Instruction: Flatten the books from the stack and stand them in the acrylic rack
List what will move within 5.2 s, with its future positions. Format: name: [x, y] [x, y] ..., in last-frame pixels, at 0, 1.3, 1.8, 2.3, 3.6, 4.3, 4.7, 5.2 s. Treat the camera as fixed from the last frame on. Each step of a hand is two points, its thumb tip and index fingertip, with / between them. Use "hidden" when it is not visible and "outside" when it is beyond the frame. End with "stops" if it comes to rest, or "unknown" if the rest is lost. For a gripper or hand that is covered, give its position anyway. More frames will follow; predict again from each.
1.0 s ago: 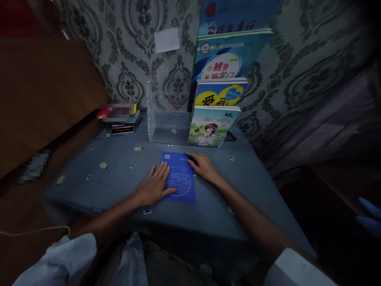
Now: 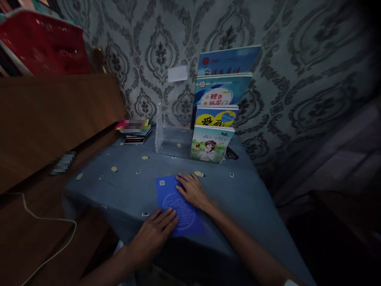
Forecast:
thin blue booklet with white lettering: [177, 205] [181, 190] [178, 187] [178, 187] [178, 187] [178, 187] [175, 180] [179, 177]
left hand: [166, 231]/[181, 221] [176, 183]/[180, 191] [178, 192]/[184, 176] [198, 224]/[210, 203] [180, 171]/[184, 166] [179, 167]/[174, 165] [169, 157]/[168, 156] [172, 159]/[174, 158]
right hand: [177, 186]/[174, 178] [194, 173]/[190, 165] [193, 172]/[189, 165] [193, 171]/[191, 165] [172, 191]/[177, 176] [173, 213]/[169, 193] [180, 193]/[188, 173] [191, 177]/[195, 178]

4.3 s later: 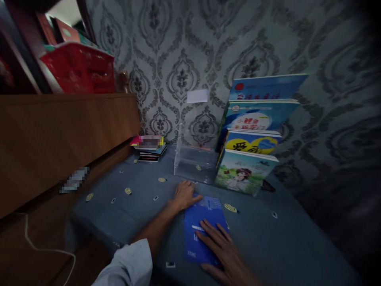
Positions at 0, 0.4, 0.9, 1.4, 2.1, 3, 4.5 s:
thin blue booklet with white lettering: [206, 226] [203, 216] [210, 213] [213, 202] [230, 204] [268, 158] [242, 175]
left hand: [202, 197]/[196, 193] [194, 184]/[190, 182] [200, 188]/[199, 185] [210, 207]/[210, 202] [243, 245]/[238, 229] [238, 155]/[236, 162] [220, 172]/[220, 174]
right hand: [202, 266]/[194, 232] [209, 234]/[216, 206] [227, 215]/[228, 215] [234, 213]/[234, 214] [249, 207]/[240, 203] [291, 176]/[294, 173] [264, 183]/[260, 184]

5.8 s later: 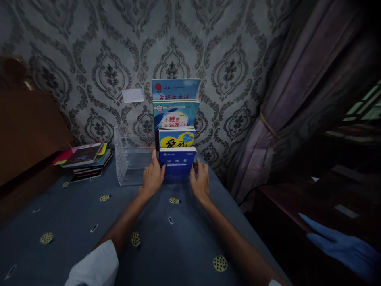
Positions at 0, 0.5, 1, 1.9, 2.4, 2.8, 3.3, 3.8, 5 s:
paperback with brown back and blue illustrated front: [85, 154] [85, 154] [85, 154] [85, 154] [86, 152] [83, 161] [85, 213] [148, 231] [156, 220]
left hand: [163, 164]/[156, 148] [165, 159]/[166, 145] [166, 162]/[158, 144] [105, 172]/[107, 161] [87, 163]/[90, 153] [81, 170]/[86, 161] [83, 238]/[91, 221] [130, 279]/[140, 256] [146, 213]/[139, 196]
right hand: [193, 168]/[195, 155] [187, 158]/[186, 145] [189, 160]/[188, 145] [175, 192]/[169, 180] [157, 207]/[150, 202] [157, 206]/[153, 203] [151, 214]/[143, 212] [109, 248]/[103, 237] [156, 222]/[153, 206]

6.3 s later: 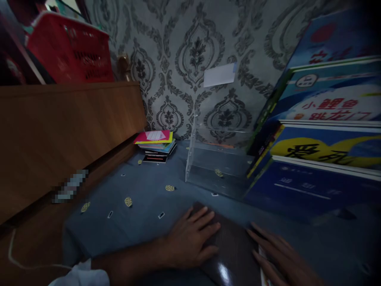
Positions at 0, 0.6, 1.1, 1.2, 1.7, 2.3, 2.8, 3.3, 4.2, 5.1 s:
paperback with brown back and blue illustrated front: [231, 250] [233, 256] [225, 248] [222, 247] [224, 251] [225, 256] outside outside outside outside
left hand: [221, 254]/[221, 225] [216, 246]/[221, 228] [205, 219]/[204, 210] [203, 214]/[199, 209] [206, 223]/[202, 204] outside/[229, 256] outside outside outside [245, 255]/[247, 246]
right hand: [257, 257]/[244, 232] [254, 251]/[242, 231] [254, 273]/[245, 246] outside/[246, 256] outside/[247, 266] outside/[243, 262] outside outside outside outside

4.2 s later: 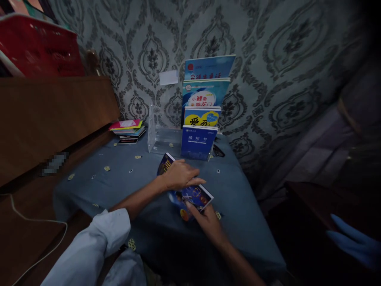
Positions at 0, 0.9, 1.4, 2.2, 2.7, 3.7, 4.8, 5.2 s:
paperback with brown back and blue illustrated front: [183, 188] [171, 189] [172, 173] [165, 181] stops
left hand: [205, 183]/[193, 177] [171, 171]/[174, 169] [163, 159]/[164, 151] [140, 185]/[151, 178] [154, 174]/[158, 167] [185, 182]/[192, 177] [181, 215]/[187, 198] [152, 203]/[156, 185]
right hand: [186, 201]/[185, 202] [181, 197]/[188, 207] [179, 175]/[174, 173] [180, 200]/[174, 194] [180, 201]/[173, 194] [181, 200]/[174, 194] [186, 195]/[181, 187] [184, 196]/[182, 189]

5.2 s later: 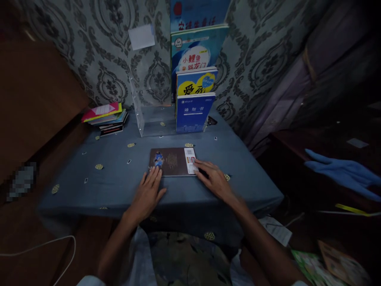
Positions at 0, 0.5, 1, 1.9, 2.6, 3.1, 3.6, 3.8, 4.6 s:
paperback with brown back and blue illustrated front: [173, 161] [173, 161] [173, 161] [173, 161] [173, 161] [173, 161] [179, 161] [184, 162] [186, 164]
left hand: [165, 187]/[164, 169] [161, 187]/[161, 173] [161, 186]/[160, 170] [170, 161]/[164, 148] [168, 161]/[161, 149] [168, 161]/[162, 150] [169, 162]/[164, 154] [171, 170]/[169, 163] [181, 153]/[178, 144]
right hand: [195, 171]/[190, 165] [146, 177]/[146, 164] [170, 161]/[176, 150] [185, 158]/[185, 149] [182, 176]/[181, 160] [188, 176]/[178, 168] [200, 163]/[188, 158] [202, 155]/[191, 152] [191, 156]/[188, 149]

